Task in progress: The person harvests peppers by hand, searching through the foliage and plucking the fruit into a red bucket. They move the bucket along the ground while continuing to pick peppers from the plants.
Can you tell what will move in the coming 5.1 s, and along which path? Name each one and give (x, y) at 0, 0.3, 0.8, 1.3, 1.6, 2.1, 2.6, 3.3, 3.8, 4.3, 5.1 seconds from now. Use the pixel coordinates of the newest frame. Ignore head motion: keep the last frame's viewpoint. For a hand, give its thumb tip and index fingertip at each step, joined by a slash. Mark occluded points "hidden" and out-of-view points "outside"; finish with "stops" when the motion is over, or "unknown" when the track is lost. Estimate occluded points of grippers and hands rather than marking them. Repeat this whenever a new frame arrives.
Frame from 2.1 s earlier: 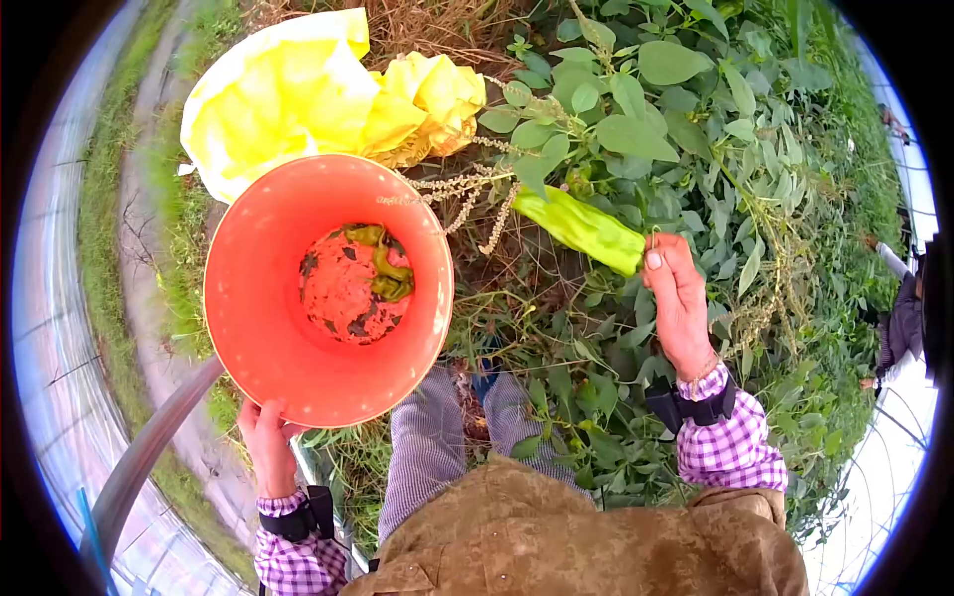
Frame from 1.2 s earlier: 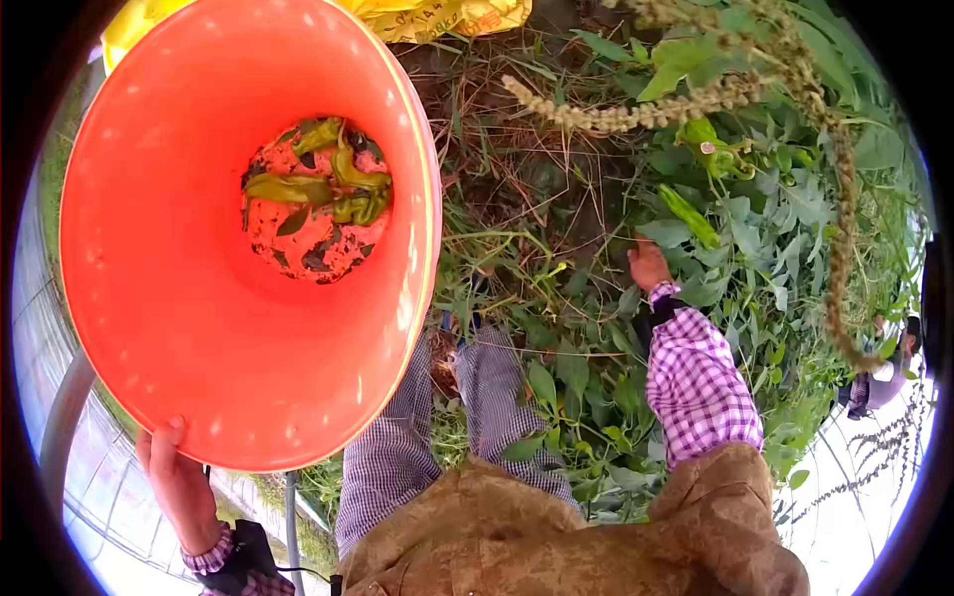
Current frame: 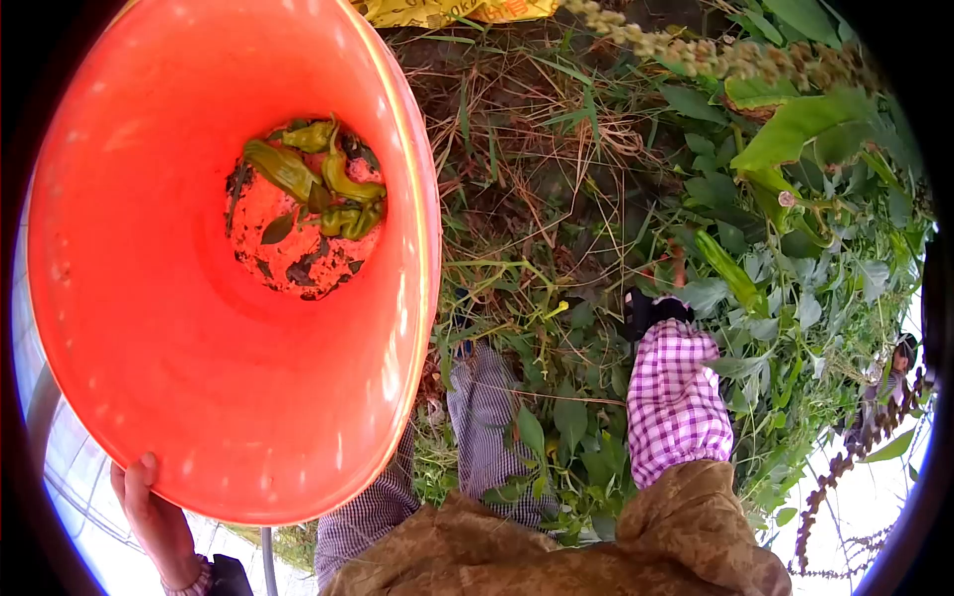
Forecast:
red plastic bucket: (236, 253) (223, 249) (206, 257) (253, 264) (354, 266) (184, 284) (71, 408) hidden hidden hidden hidden
long green pepper: (727, 270) (727, 270) (663, 376) outside outside hidden hidden hidden hidden hidden hidden
left hand: (136, 455)/(136, 427) (141, 449)/(142, 421) (145, 430)/(144, 402) (189, 378)/(193, 351) (262, 332)/(262, 314) (145, 403)/(157, 384) (91, 525)/(90, 498) unknown
right hand: (642, 241)/(661, 226) (683, 285)/(685, 267) (718, 337)/(706, 335) (716, 532)/(678, 534) outside/(455, 582) (524, 508)/(536, 486) (530, 513)/(534, 491) (554, 518)/(555, 494) (569, 527)/(572, 502) (584, 524)/(586, 501) (552, 524)/(567, 494)

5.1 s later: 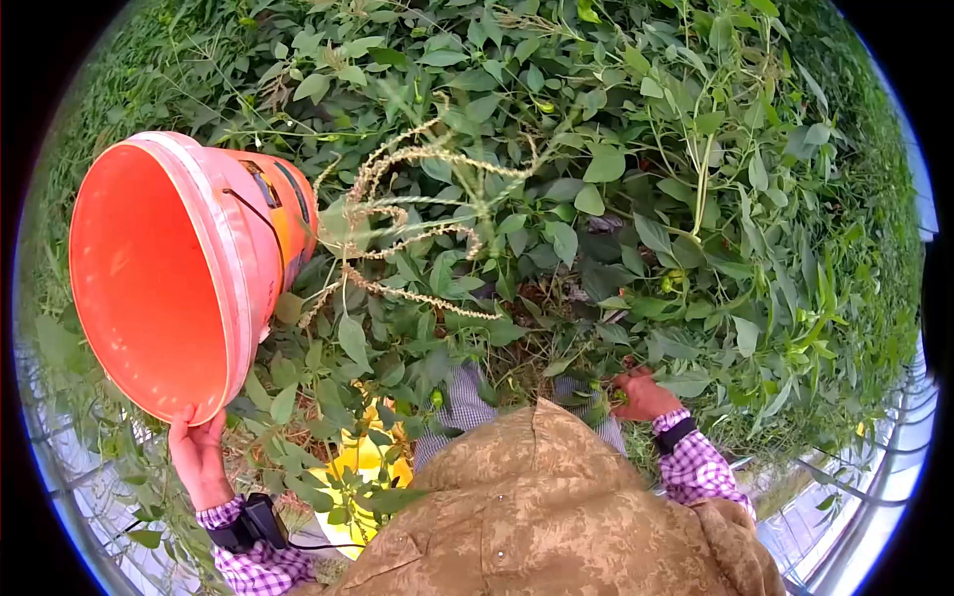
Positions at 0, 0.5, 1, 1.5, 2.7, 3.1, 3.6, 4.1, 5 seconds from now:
red plastic bucket: (186, 268) (207, 258) (225, 251) (234, 236) (238, 50) (266, 44) (298, 141) (339, 125) (339, 125)
leafy pepper plant: hidden hidden hidden hidden hidden hidden (439, 152) (439, 152) (418, 190)
left hand: (185, 402)/(185, 389) (170, 398)/(169, 381) (171, 408)/(169, 392) (171, 416)/(164, 396) (197, 127)/(208, 126) (245, 111)/(251, 108) (290, 182)/(301, 189) (287, 133)/(285, 132) (459, 248)/(463, 245)
right hand: (617, 414)/(615, 384) (523, 386)/(525, 377) (512, 261)/(516, 250) (527, 274)/(540, 246) (617, 350)/(617, 341) (630, 373)/(632, 352) (570, 237)/(572, 231) (528, 260)/(537, 246) (523, 256)/(524, 250)

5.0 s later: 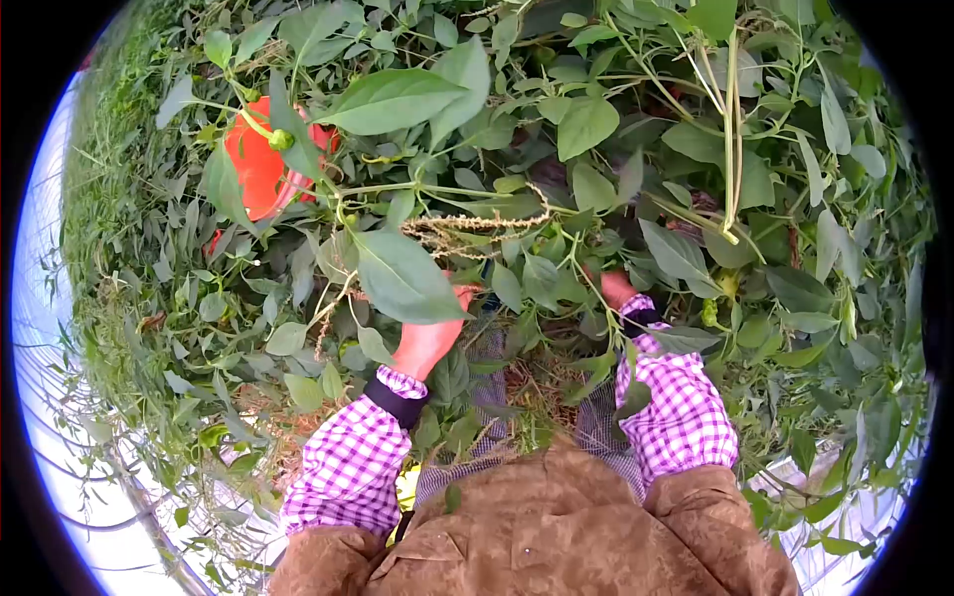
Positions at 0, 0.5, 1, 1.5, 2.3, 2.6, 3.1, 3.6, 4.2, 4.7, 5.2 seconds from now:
green pepper: hidden hidden hidden hidden hidden hidden (501, 281) (279, 194) hidden hidden hidden
leafy pepper plant: (417, 201) (449, 236) (470, 192) (458, 154) (527, 159) (515, 176) (492, 182) (528, 161) (559, 177) (562, 192) (642, 213)
left hand: (465, 292)/(471, 284) (529, 308)/(531, 288) (529, 293)/(531, 282) (254, 180)/(265, 179) (519, 290)/(520, 282) (559, 279)/(566, 265) (564, 290)/(564, 280) (262, 167)/(265, 162) (504, 288)/(514, 271) (556, 300)/(569, 286) (563, 320)/(574, 307)
right hand: (572, 263)/(574, 249) (576, 262)/(575, 252) (541, 273)/(531, 288) (550, 281)/(544, 284) (594, 272)/(593, 283) (584, 292)/(581, 298) (563, 279)/(554, 280) (584, 272)/(578, 280) (615, 277)/(604, 280) (602, 287)/(594, 295) (608, 299)/(599, 304)

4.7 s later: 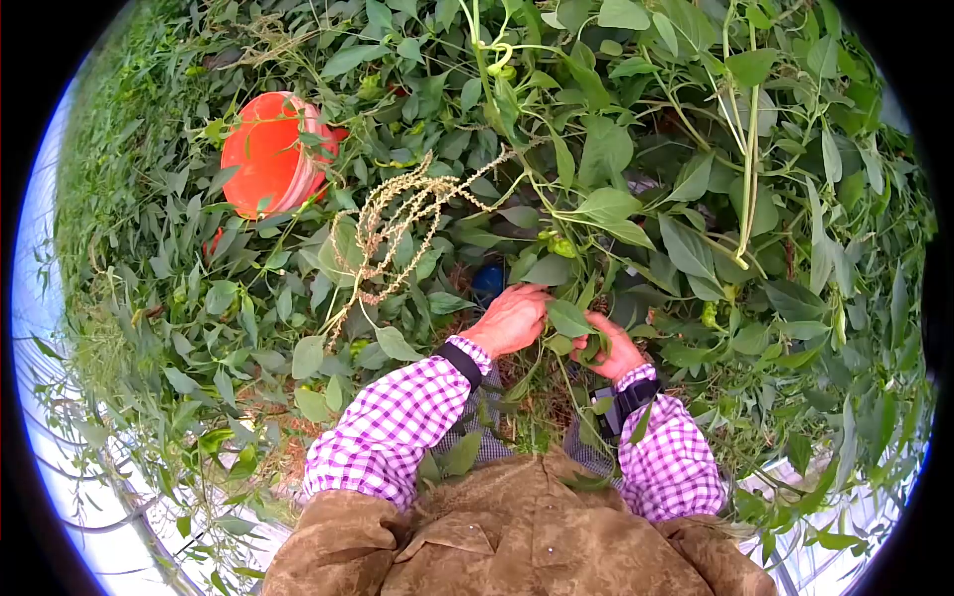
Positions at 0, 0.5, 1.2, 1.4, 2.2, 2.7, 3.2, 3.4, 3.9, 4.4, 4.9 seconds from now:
curled green pepper: hidden hidden hidden hidden hidden hidden hidden hidden (293, 450) (125, 276) hidden
tall weed with seed spikes: (380, 253) (380, 253) (380, 253) (332, 241) (375, 450) (301, 458) (301, 452) (301, 448) (301, 437) (296, 462) (287, 468)
leafy pepper plant: (555, 201) (641, 230) (584, 177) (589, 202) (570, 186) (516, 140) (516, 140) (516, 140) hidden hidden hidden
left hand: (540, 317)/(554, 303) (546, 337)/(559, 324) (181, 188)/(166, 167) (355, 317)/(350, 279) (393, 492)/(385, 466) (327, 471)/(314, 459) (318, 459)/(311, 453) (318, 457)/(310, 453) (317, 458)/(307, 448) (318, 491)/(313, 482) (291, 518)/(284, 506)
right hand: (590, 305)/(580, 314) (595, 319)/(586, 323) (589, 307)/(586, 304) (588, 306)/(584, 306) (583, 303)/(581, 311) (562, 262)/(565, 256) (357, 385)/(343, 372) (341, 386)/(328, 369) (269, 418)/(275, 407) (162, 301)/(159, 275) (319, 463)/(329, 451)

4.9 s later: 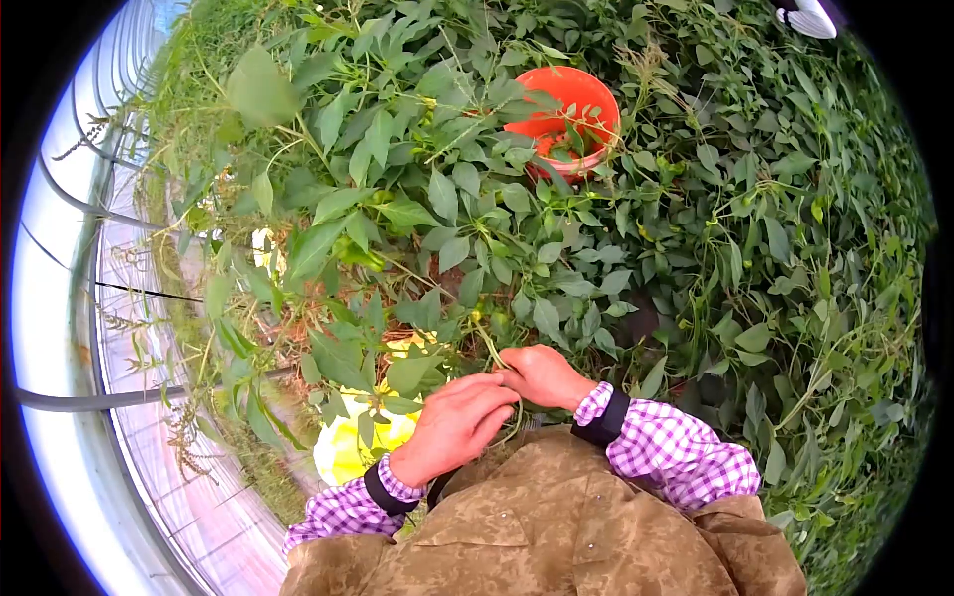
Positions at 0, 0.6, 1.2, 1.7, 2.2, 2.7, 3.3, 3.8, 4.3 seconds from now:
tall weed with seed spikes: (496, 358) (463, 403) (463, 403) hidden hidden hidden hidden hidden hidden
left hand: (507, 407)/(513, 393) (445, 333)/(437, 341) (424, 324)/(426, 322) (404, 304)/(405, 306) (433, 341)/(434, 336) (397, 322)/(392, 319) (396, 311)/(392, 306) (434, 317)/(435, 318) (400, 358)/(392, 344)
right hand: (497, 372)/(511, 368) (493, 420)/(491, 400) (634, 380)/(631, 370) (649, 388)/(646, 379) (675, 411)/(671, 403) (699, 428)/(697, 420) (707, 432)/(702, 425) (702, 430)/(700, 424) (693, 423)/(689, 416)

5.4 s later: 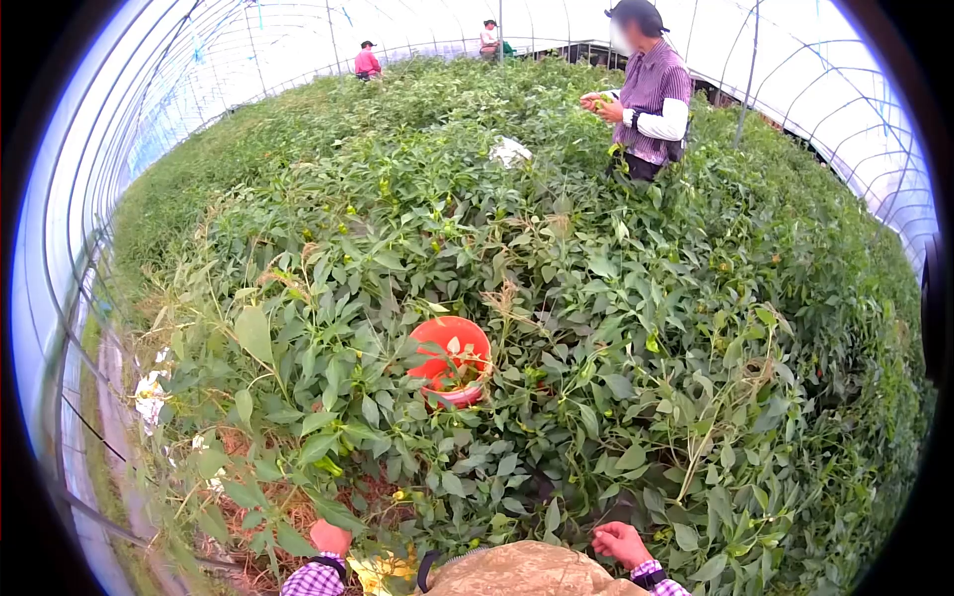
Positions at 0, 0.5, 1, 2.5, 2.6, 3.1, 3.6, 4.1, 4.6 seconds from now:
yellow sack: (383, 574) (383, 574) (383, 574) outside outside (173, 528) (297, 545) stops
left hand: (344, 517)/(340, 518) (336, 539)/(336, 536) (274, 541)/(266, 524) outside (189, 592)/(181, 581) (157, 509)/(137, 497) (395, 568)/(404, 572) (485, 559)/(490, 554) (410, 548)/(413, 546)
right hand: (598, 529)/(595, 529) (599, 526)/(596, 524) (585, 530)/(581, 528) (581, 528)/(581, 527) (576, 528)/(575, 528) (585, 525)/(584, 524) (582, 533)/(581, 531) (541, 580)/(538, 576) (638, 540)/(633, 542)

